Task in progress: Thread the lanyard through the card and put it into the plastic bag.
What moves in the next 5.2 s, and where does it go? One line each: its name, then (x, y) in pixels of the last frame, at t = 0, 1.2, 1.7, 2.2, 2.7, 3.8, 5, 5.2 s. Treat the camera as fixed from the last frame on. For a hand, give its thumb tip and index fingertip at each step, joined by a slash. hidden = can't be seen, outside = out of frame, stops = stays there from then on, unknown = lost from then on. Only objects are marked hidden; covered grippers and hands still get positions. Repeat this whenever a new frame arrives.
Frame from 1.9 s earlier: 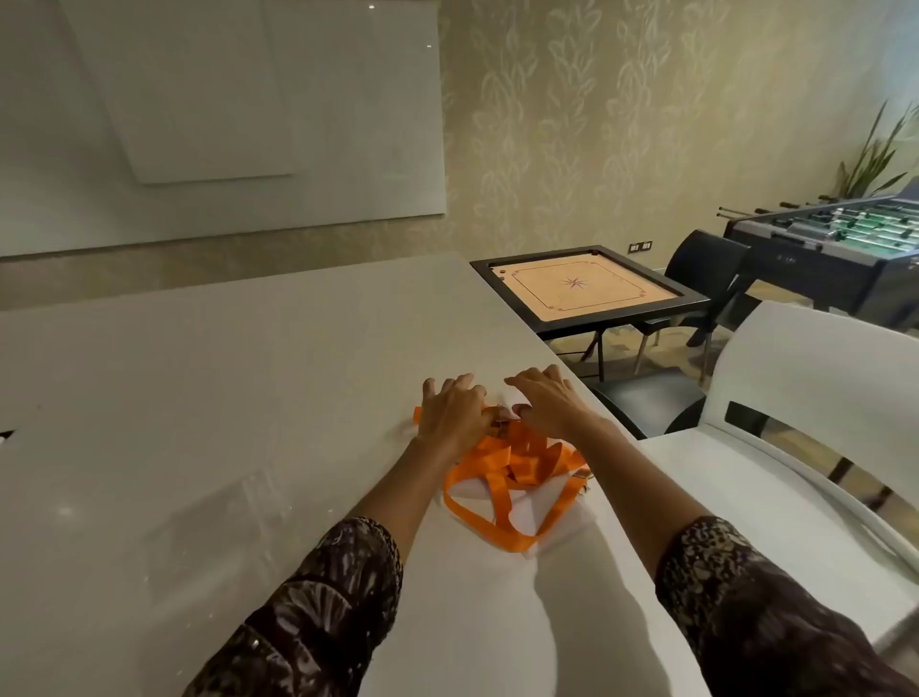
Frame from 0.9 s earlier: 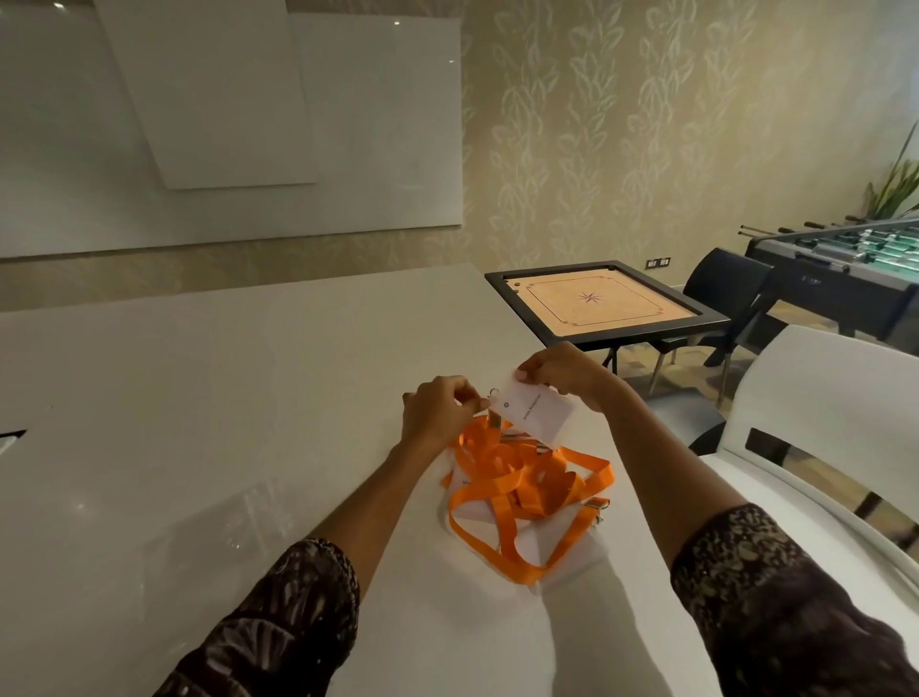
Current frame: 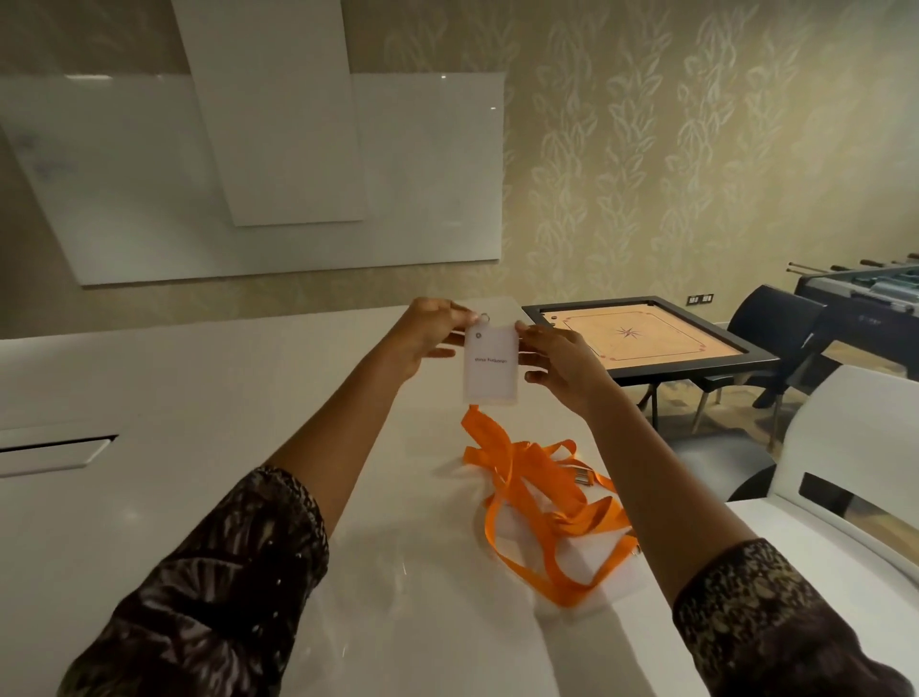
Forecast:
white name card with orange lanyard: (491, 364) (448, 265) (420, 302) (429, 357) (436, 380) (450, 363) (434, 333) (427, 337)
left hand: (479, 309)/(478, 315) (413, 224)/(415, 234) (394, 258)/(392, 266) (421, 312)/(412, 317) (423, 329)/(416, 333) (432, 313)/(433, 313) (397, 301)/(399, 298) (385, 311)/(387, 308)
right hand: (518, 326)/(510, 334) (464, 338)/(454, 339) (456, 345)/(455, 355) (459, 325)/(452, 319) (454, 323)/(451, 322) (468, 345)/(452, 330) (442, 372)/(429, 367) (437, 382)/(423, 385)

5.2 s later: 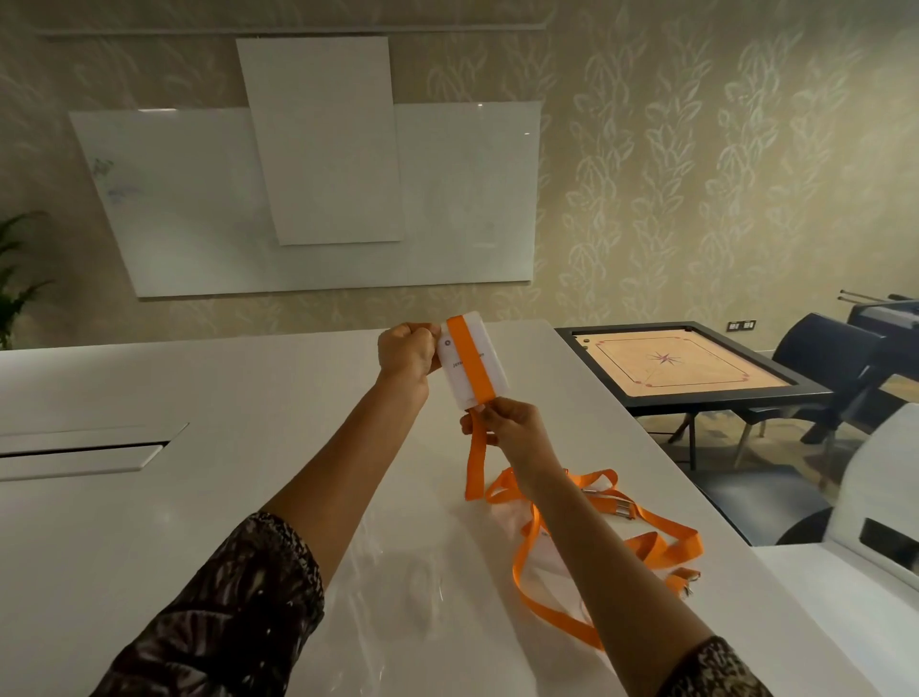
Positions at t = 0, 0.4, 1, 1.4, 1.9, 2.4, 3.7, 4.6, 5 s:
white name card with orange lanyard: (471, 361) (438, 362) (443, 395) (460, 403) (464, 430) (463, 432) (419, 463) (399, 482) (402, 488)
clear plastic bag: (345, 604) (345, 604) (345, 604) (345, 604) (345, 604) (345, 604) (345, 604) (345, 604) (308, 594)
left hand: (430, 334)/(432, 331) (398, 332)/(399, 336) (416, 357)/(414, 358) (434, 362)/(430, 363) (443, 381)/(440, 385) (441, 389)/(441, 392) (414, 413)/(414, 416) (349, 547)/(330, 523) (342, 542)/(339, 509)
right hand: (479, 405)/(466, 408) (470, 436)/(458, 437) (470, 395)/(453, 382) (479, 377)/(464, 369) (478, 379)/(466, 380) (466, 375)/(474, 371) (436, 422)/(434, 425) (427, 456)/(433, 470) (428, 466)/(434, 481)

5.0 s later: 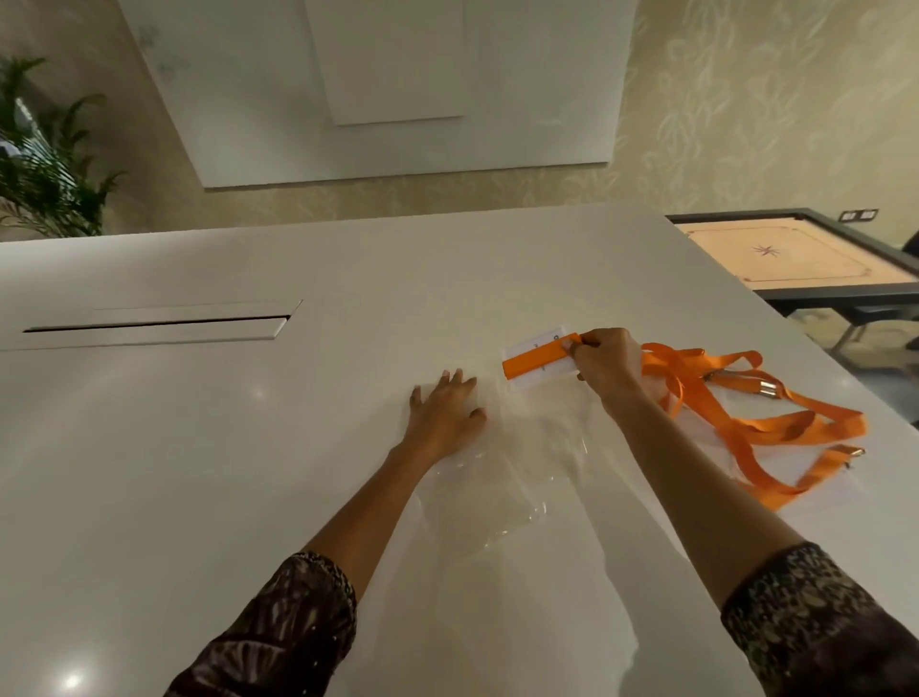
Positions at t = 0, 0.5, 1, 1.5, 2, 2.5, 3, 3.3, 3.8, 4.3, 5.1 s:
white name card with orange lanyard: (538, 358) (557, 360) (539, 357) (521, 359) (501, 363) (496, 361) (495, 363) (485, 350) (479, 363) (479, 359) (478, 355)
clear plastic bag: (462, 443) (461, 425) (445, 423) (442, 424) (445, 416) (450, 412) (446, 409) (448, 409) (450, 405) (456, 396) (461, 386)
left hand: (483, 403)/(472, 376) (513, 395)/(484, 391) (463, 399)/(448, 390) (460, 404)/(439, 404) (449, 401)/(440, 402) (464, 389)/(450, 393) (447, 389)/(445, 389) (448, 388)/(442, 388) (452, 375)/(446, 375) (449, 358)/(446, 359) (470, 317)/(464, 308)
right hand: (568, 337)/(571, 353) (589, 346)/(590, 360) (567, 341)/(568, 357) (551, 343)/(551, 354) (533, 350)/(533, 359) (528, 355)/(529, 362) (524, 352)/(525, 359) (517, 343)/(518, 350) (509, 355)/(510, 360) (507, 353)/(511, 355) (505, 346)/(499, 343)

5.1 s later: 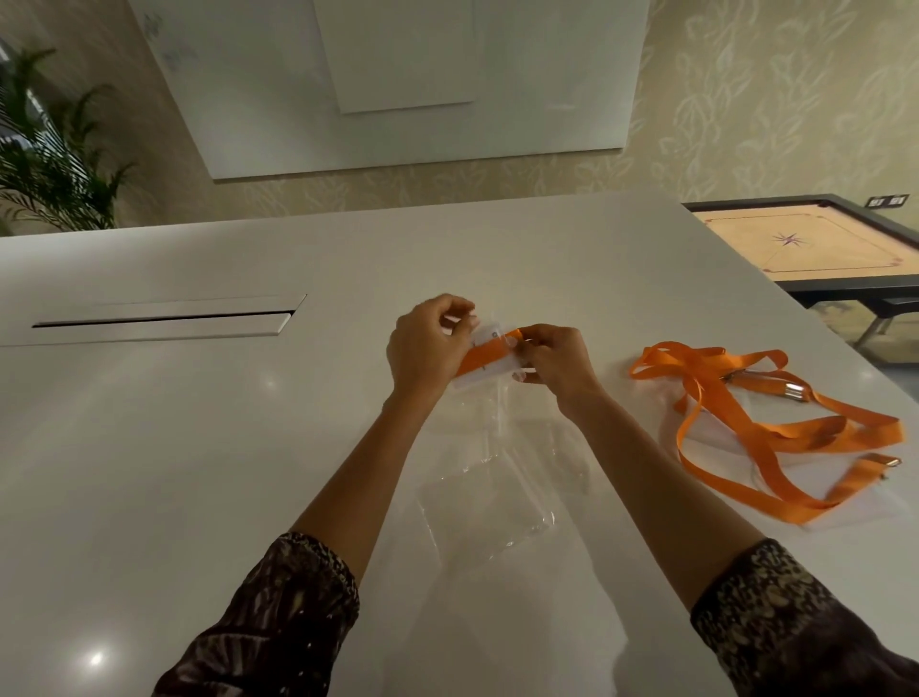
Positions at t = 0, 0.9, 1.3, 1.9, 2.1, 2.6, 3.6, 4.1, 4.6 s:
white name card with orange lanyard: (485, 355) (457, 382) (453, 378) (466, 374) (467, 377) (461, 377) (469, 371) (463, 371) (458, 370)
left hand: (476, 315)/(470, 306) (458, 329)/(460, 330) (459, 329)/(455, 326) (457, 325)/(457, 321) (460, 325)/(462, 324) (458, 326)/(459, 321) (446, 323)/(447, 324) (440, 318)/(439, 320) (429, 328)/(430, 325)
right hand: (513, 345)/(507, 342) (477, 341)/(468, 335) (476, 335)/(466, 333) (482, 326)/(483, 327) (479, 326)/(475, 324) (477, 335)/(470, 329) (483, 323)/(477, 318) (479, 324)/(494, 332) (490, 325)/(489, 333)

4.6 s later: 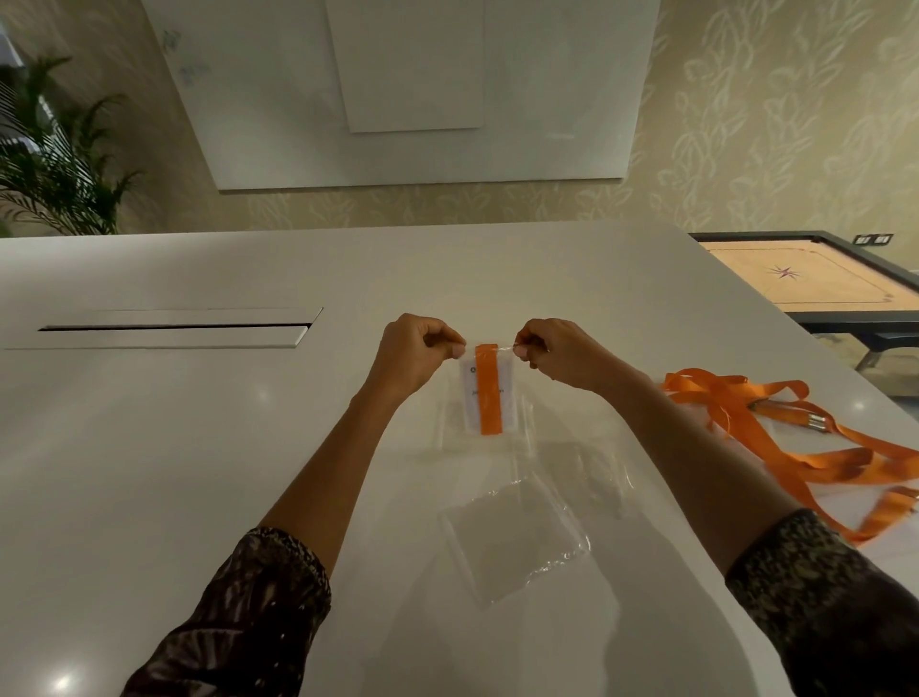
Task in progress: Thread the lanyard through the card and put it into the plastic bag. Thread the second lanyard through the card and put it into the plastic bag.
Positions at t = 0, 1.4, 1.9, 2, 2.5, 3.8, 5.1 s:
white name card with orange lanyard: (488, 389) (459, 383) (431, 394) (414, 398) (310, 403) (229, 393) (232, 385)
clear plastic bag: (485, 401) (457, 395) (429, 400) (413, 404) (312, 406) (237, 396) (233, 392)
left hand: (461, 347)/(462, 344) (422, 341)/(420, 347) (383, 351)/(383, 360) (368, 356)/(366, 363) (255, 370)/(259, 373) (207, 361)/(208, 364) (339, 354)/(332, 357)
right hand: (521, 346)/(519, 353) (495, 346)/(486, 353) (459, 349)/(452, 360) (443, 352)/(438, 366) (337, 361)/(334, 372) (271, 370)/(268, 375) (377, 355)/(387, 351)

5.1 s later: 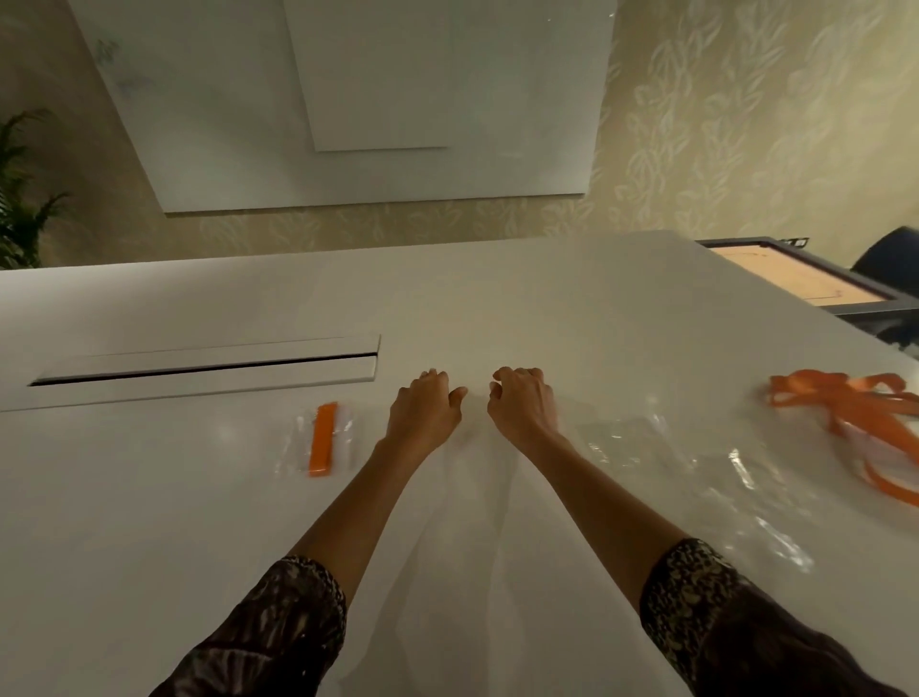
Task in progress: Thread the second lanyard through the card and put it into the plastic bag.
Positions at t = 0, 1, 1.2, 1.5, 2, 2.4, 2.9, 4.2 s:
white name card with orange lanyard: (859, 424) (859, 424) (859, 424) (864, 428) (884, 434) (869, 408) (850, 350) (883, 333)
left hand: (465, 384)/(447, 388) (796, 393)/(737, 400) (834, 402)/(781, 405) (852, 428)/(827, 423) (881, 438)/(858, 445) (853, 388)/(834, 383) (856, 321)/(851, 315) (890, 295)/(876, 292)
right hand: (503, 382)/(503, 377) (793, 384)/(780, 373) (843, 388)/(827, 375) (900, 408)/(896, 401) (912, 417)/(913, 427) outside/(914, 423) (910, 357)/(889, 346) outside/(906, 287)

